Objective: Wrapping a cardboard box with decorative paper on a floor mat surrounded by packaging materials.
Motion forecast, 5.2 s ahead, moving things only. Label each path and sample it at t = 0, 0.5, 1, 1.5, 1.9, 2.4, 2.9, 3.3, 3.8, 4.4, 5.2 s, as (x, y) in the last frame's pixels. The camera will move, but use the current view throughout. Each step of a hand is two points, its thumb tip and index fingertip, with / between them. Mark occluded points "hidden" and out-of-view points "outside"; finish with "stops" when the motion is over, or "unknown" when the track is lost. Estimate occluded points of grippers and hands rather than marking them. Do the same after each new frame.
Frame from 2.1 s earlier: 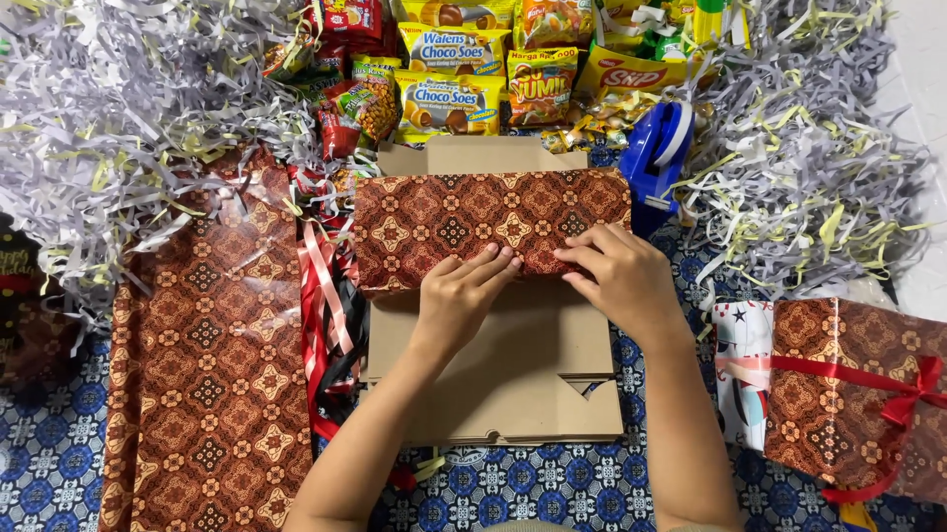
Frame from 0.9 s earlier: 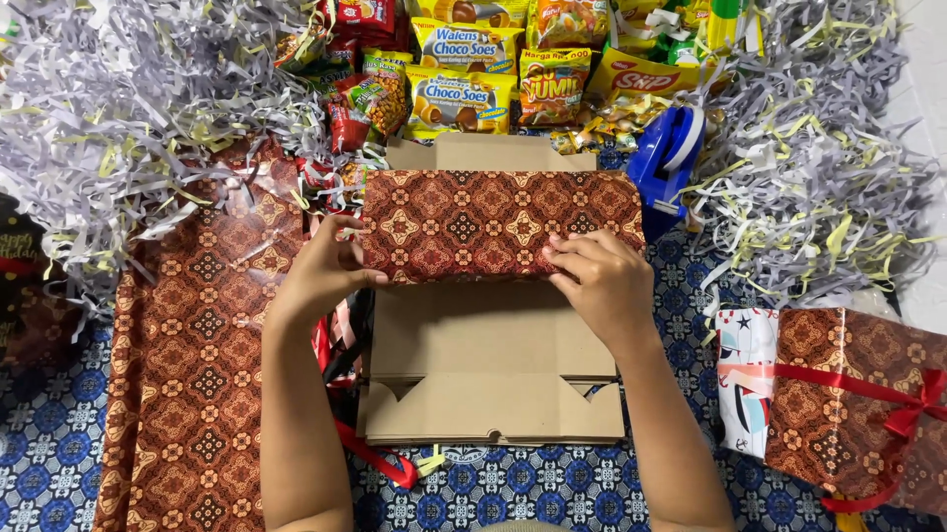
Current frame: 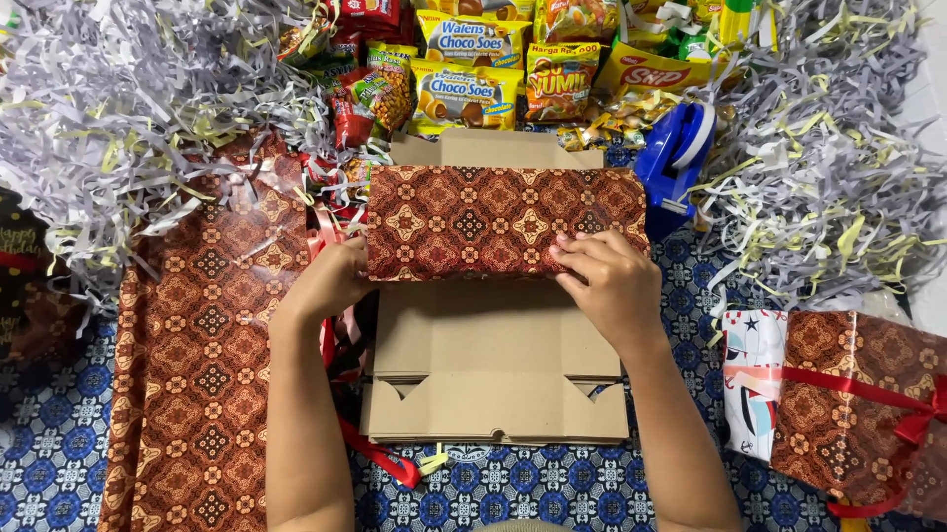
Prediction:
left hand: (375, 294)/(359, 289) (374, 292)/(358, 286) (349, 163)/(364, 179) (373, 169)/(363, 148) (384, 167)/(374, 142) (529, 277)/(542, 258) (531, 275)/(540, 262) (534, 271)/(543, 261) (533, 267)/(542, 258) (530, 271)/(540, 260) (529, 263)/(538, 254)
right hand: (558, 274)/(558, 262) (557, 274)/(558, 263) (558, 274)/(558, 263) (557, 274)/(560, 263) (557, 274)/(559, 264) (550, 283)/(558, 260) (551, 277)/(557, 262) (633, 207)/(661, 176) (681, 226)/(682, 228) (610, 283)/(648, 242) (615, 279)/(630, 238)

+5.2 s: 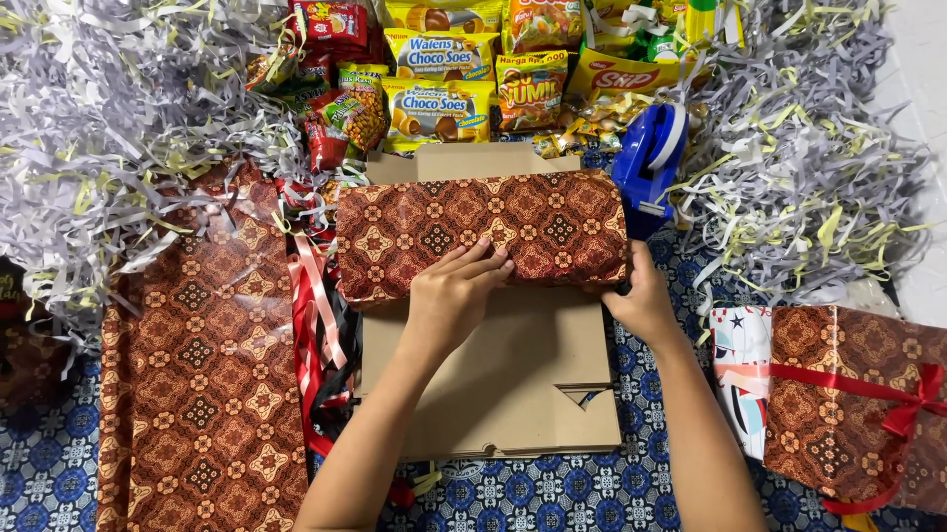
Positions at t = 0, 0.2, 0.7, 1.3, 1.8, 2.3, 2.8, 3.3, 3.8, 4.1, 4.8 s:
left hand: (504, 276)/(512, 267) (502, 275)/(511, 268) (500, 275)/(511, 268) (501, 275)/(510, 273) (440, 311)/(466, 247) (370, 320)/(340, 207) (375, 314)/(312, 221) (357, 316)/(342, 270) (352, 274)/(366, 228) (504, 280)/(511, 269) (510, 278)/(510, 282)
right hand: (594, 285)/(606, 244) (598, 288)/(606, 243) (595, 289)/(606, 285) (514, 285)/(514, 264) (509, 279)/(513, 272) (507, 280)/(514, 278) (507, 277)/(511, 275) (513, 277)/(518, 275) (511, 277)/(518, 276) (517, 276)/(517, 276) (652, 193)/(654, 192)

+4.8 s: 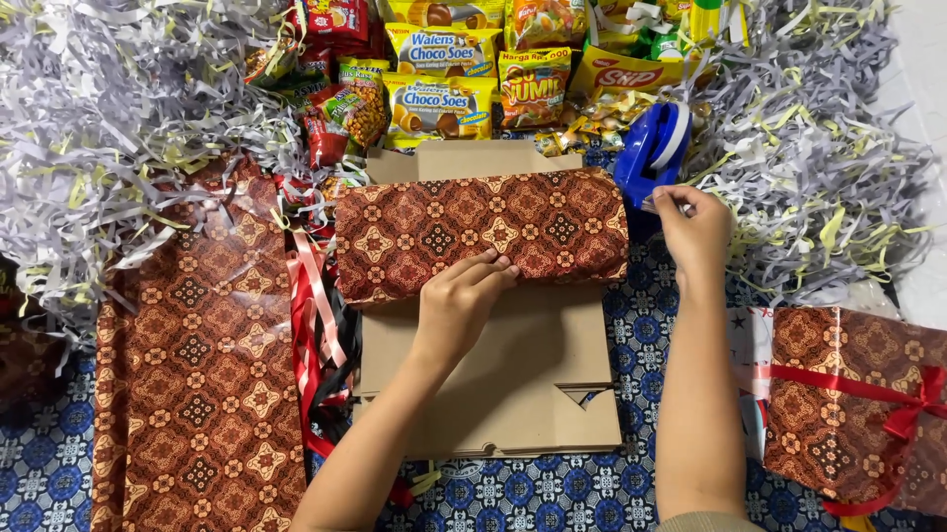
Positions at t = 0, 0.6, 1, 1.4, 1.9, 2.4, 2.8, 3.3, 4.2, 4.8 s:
right hand: (656, 191)/(658, 190) (667, 190)/(668, 187) (654, 219)/(660, 216) (652, 221)/(651, 225) (649, 229)/(645, 222) (548, 304)/(548, 297) (535, 292)/(533, 287) (536, 282)/(534, 288) (532, 283)/(533, 284) (522, 284)/(522, 285)

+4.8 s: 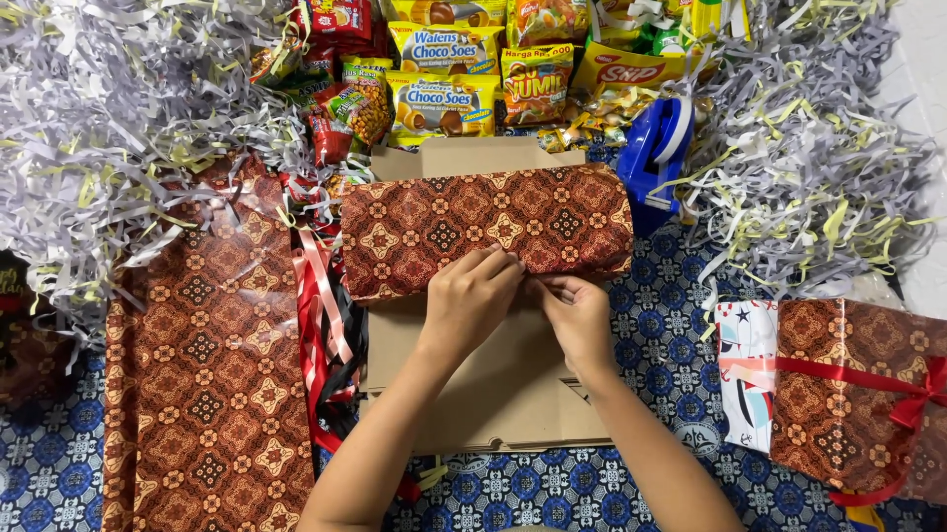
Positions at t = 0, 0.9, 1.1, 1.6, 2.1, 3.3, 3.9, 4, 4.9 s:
left hand: (514, 269)/(511, 276) (510, 269)/(510, 278) (511, 270)/(509, 276) (522, 256)/(518, 266) (525, 257)/(519, 265) (521, 257)/(517, 264) (521, 256)/(517, 266) (522, 256)/(516, 266) (491, 280)/(510, 264)
right hand: (525, 280)/(525, 281) (541, 283)/(540, 301) (546, 284)/(561, 306) (671, 219)/(679, 217) (664, 199)/(667, 197) (658, 206)/(659, 207) (655, 215)/(658, 225) (651, 216)/(657, 226) (638, 248)/(636, 236)

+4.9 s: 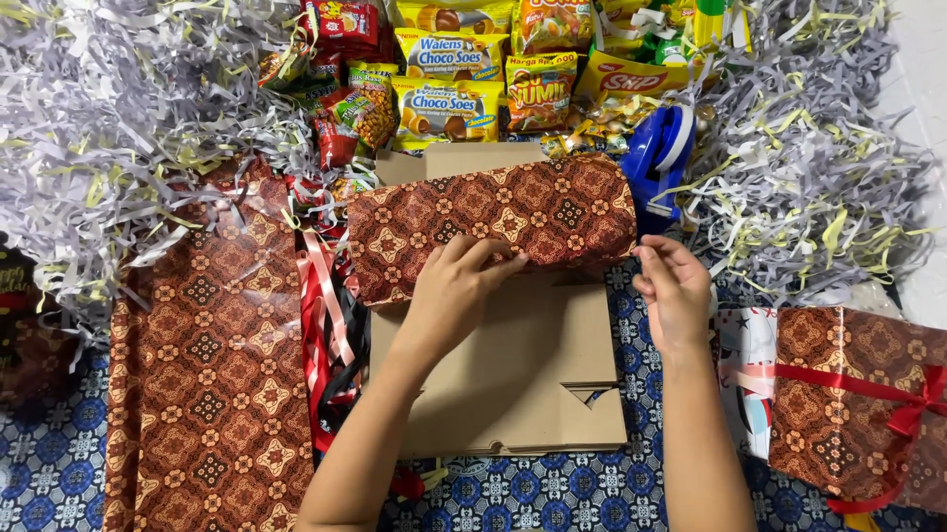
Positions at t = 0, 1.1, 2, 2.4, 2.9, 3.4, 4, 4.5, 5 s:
box wrapped in brown batik paper: (491, 228) (492, 219) (492, 216) (491, 220) (500, 315) (501, 338) (507, 329) (509, 334) (508, 338)
left hand: (497, 282)/(515, 266) (466, 276)/(479, 261) (466, 276)/(479, 261) (469, 276)/(480, 264) (510, 323)/(518, 303) (471, 233)/(451, 206) (472, 215)/(474, 230) (464, 227)/(466, 213) (464, 229)/(478, 221)
right hand: (642, 253)/(640, 241) (488, 284)/(506, 283) (496, 274)/(511, 282) (514, 292)/(542, 287) (542, 290)/(589, 249) (536, 233)/(549, 205) (539, 210)/(528, 217) (537, 218)/(531, 208) (536, 222)/(530, 229)

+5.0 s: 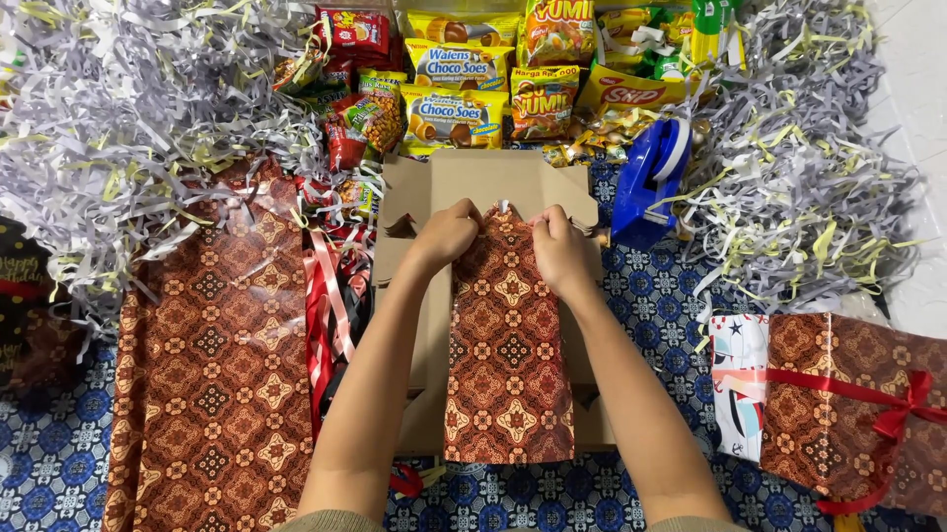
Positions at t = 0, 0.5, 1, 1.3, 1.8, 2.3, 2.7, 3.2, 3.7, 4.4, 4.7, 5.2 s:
box wrapped in brown batik paper: (507, 335) (506, 336) (507, 336) (509, 334) (507, 336) (507, 341) (507, 342) (506, 344) (512, 343) (537, 276) (509, 226) (539, 215)
left hand: (467, 230)/(481, 223) (466, 228)/(483, 226) (467, 224)/(470, 234) (498, 214)/(490, 216) (513, 243)/(480, 253) (514, 240)/(483, 249) (514, 245)/(482, 204) (504, 240)/(502, 237) (507, 237)/(504, 233) (445, 175)/(478, 182) (482, 317)/(469, 232) (515, 292)/(476, 228)
right hand: (537, 223)/(531, 231) (532, 224)/(532, 242) (518, 221)/(522, 241) (520, 219)/(529, 241) (519, 216)/(519, 214) (502, 233)/(502, 222) (492, 211)/(488, 220) (496, 253)/(497, 233) (512, 249)/(514, 215) (520, 223)/(516, 219) (541, 195)/(540, 187) (689, 111)/(680, 99)

